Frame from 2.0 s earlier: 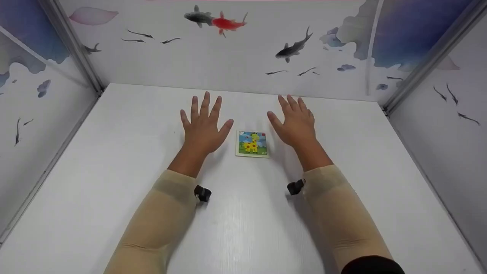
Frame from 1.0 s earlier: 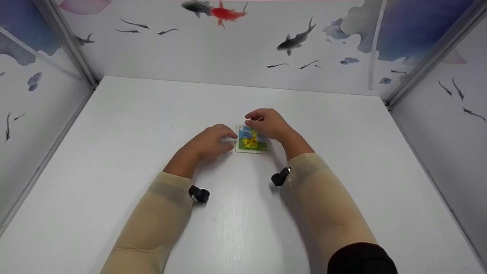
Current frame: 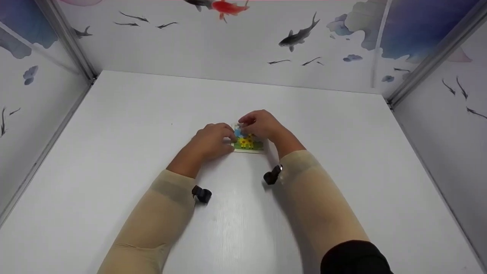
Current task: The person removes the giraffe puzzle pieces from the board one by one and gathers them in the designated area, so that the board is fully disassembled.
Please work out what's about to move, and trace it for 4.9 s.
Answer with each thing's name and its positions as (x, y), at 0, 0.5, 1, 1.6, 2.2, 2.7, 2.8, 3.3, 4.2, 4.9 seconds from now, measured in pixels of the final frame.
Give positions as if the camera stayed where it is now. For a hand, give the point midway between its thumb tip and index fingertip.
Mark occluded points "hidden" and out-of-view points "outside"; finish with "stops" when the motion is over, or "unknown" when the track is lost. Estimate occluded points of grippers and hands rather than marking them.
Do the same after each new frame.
blue and white sky corner puzzle piece: (239, 131) (238, 131) (238, 131) (240, 129) (265, 121) (276, 127) (275, 127) (276, 127) hidden hidden
right hand: (245, 128) (242, 132) (241, 132) (245, 126) (271, 116) (284, 121) (284, 121) (284, 121) (251, 128) (248, 135)

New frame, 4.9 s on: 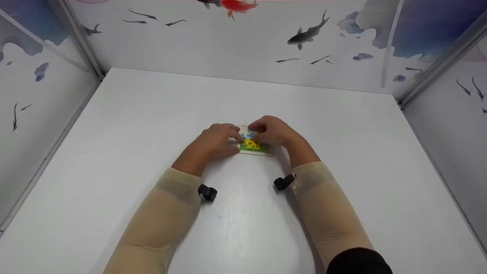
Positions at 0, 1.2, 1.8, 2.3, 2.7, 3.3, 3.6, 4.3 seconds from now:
giraffe head puzzle piece: (252, 133) (255, 130) (271, 120) (298, 123) (300, 127) stops
right hand: (254, 134) (261, 131) (277, 117) (306, 119) (308, 123) stops

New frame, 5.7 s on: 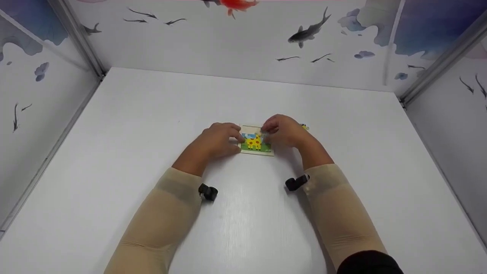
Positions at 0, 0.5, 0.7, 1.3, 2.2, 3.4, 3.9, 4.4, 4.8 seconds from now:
sky corner puzzle piece with red dot: (266, 133) (265, 133) (265, 132) (266, 131) (306, 121) (316, 129) stops
right hand: (266, 137) (266, 139) (266, 136) (271, 130) (311, 117) (313, 119) (270, 125) (252, 128) (251, 136)

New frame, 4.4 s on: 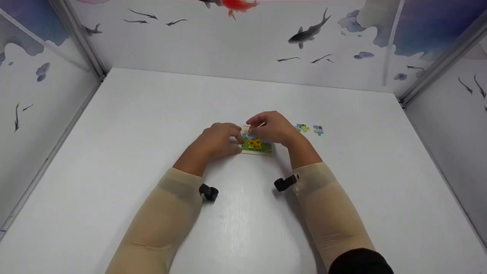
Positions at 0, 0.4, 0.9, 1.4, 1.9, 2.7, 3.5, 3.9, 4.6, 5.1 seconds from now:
blue, green and yellow edge puzzle piece: (247, 139) (247, 139) (248, 139) (248, 138) (248, 135) (287, 131) (285, 138) stops
right hand: (252, 129) (251, 136) (251, 139) (252, 137) (254, 134) (294, 129) (294, 134) (277, 128) (262, 135) (260, 141)

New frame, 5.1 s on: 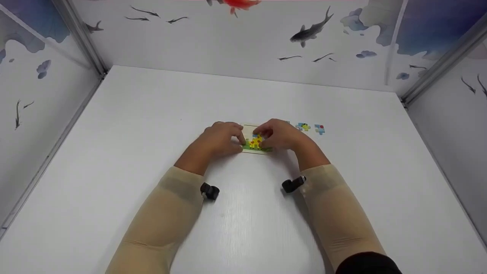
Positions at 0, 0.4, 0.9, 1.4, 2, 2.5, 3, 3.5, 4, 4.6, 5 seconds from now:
yellow giraffe body puzzle piece: (257, 139) (258, 139) (258, 139) (258, 138) (258, 138) (264, 136) (299, 134) (305, 139) stops
right hand: (261, 140) (261, 141) (261, 139) (262, 136) (262, 134) (268, 130) (303, 127) (309, 132) (307, 128) (272, 126) (267, 134)

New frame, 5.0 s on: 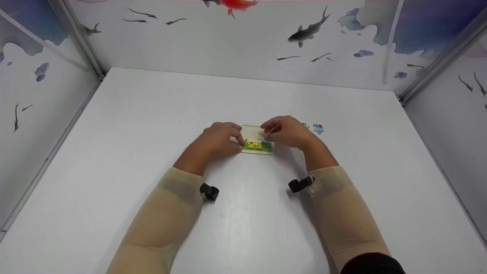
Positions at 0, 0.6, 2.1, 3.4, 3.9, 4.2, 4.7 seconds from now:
blue and green edge puzzle piece: (266, 140) (264, 139) (264, 140) (288, 128) (320, 137) stops
right hand: (266, 134) (265, 140) (265, 143) (293, 126) (322, 131) (323, 134) (325, 135)

